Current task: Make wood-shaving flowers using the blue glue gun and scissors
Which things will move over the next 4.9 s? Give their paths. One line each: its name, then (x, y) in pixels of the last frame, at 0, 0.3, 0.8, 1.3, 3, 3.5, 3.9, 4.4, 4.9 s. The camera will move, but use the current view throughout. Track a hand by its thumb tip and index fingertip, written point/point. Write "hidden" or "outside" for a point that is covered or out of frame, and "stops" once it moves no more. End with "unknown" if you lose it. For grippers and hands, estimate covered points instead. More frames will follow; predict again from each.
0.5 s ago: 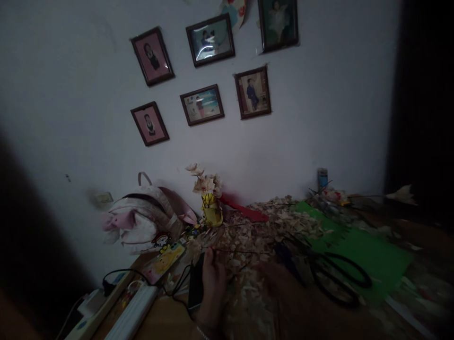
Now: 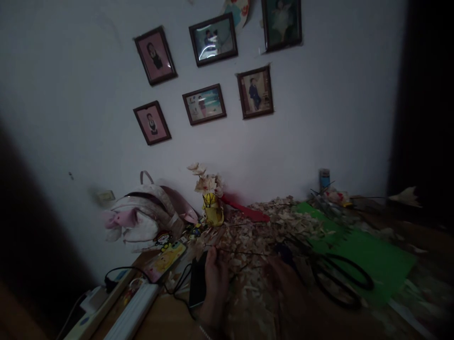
thin dark twig: (243, 253) (244, 254) (240, 250) (239, 252) (238, 273) (254, 280) (249, 292) (240, 310) (240, 310)
left hand: (215, 246)/(215, 247) (220, 246)/(221, 243) (224, 247)/(218, 243) (220, 246)/(213, 239) (225, 246)/(229, 248) (247, 255)/(249, 265) (246, 257)/(249, 266) (234, 261)/(237, 265) (246, 274)/(251, 269)
right hand: (269, 257)/(265, 270) (269, 259)/(265, 275) (261, 273)/(261, 291) (263, 261)/(261, 272) (259, 309)/(248, 288) (256, 291)/(258, 300) (255, 284)/(264, 303) (266, 282)/(264, 289) (266, 287)/(256, 283)

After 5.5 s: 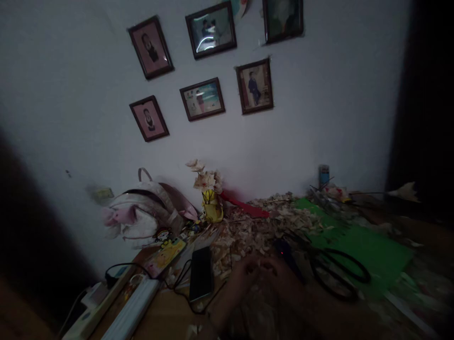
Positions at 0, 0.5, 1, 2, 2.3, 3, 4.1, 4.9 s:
left hand: (257, 270)/(261, 268) (249, 272)/(255, 269) (251, 273)/(255, 269) (255, 270)/(256, 275) (253, 268)/(257, 271) (260, 262)/(253, 267) (251, 264)/(254, 262) (265, 267)/(261, 268)
right hand: (261, 267)/(255, 264) (273, 291)/(266, 290) (277, 290)/(269, 292) (269, 278)/(258, 275) (266, 277)/(256, 273) (258, 269)/(257, 265) (247, 237)/(249, 232) (267, 265)/(263, 266)

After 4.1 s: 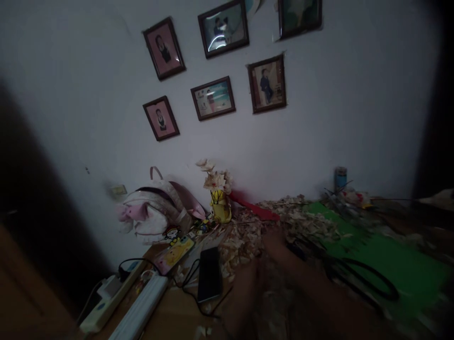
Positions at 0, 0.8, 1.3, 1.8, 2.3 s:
left hand: (261, 268)/(263, 266) (276, 272)/(271, 273) (271, 271)/(275, 266) (272, 274)/(270, 259) (272, 270)/(267, 256)
right hand: (256, 239)/(258, 234) (278, 270)/(274, 271) unknown

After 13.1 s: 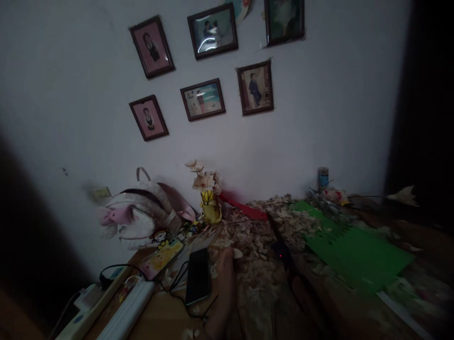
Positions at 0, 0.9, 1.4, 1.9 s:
small wood-shaving petal: (237, 253) (243, 260) (238, 253) (230, 247)
left hand: (232, 247)/(237, 257) (251, 258)/(250, 256) (245, 251)/(243, 259) (237, 249)/(237, 258)

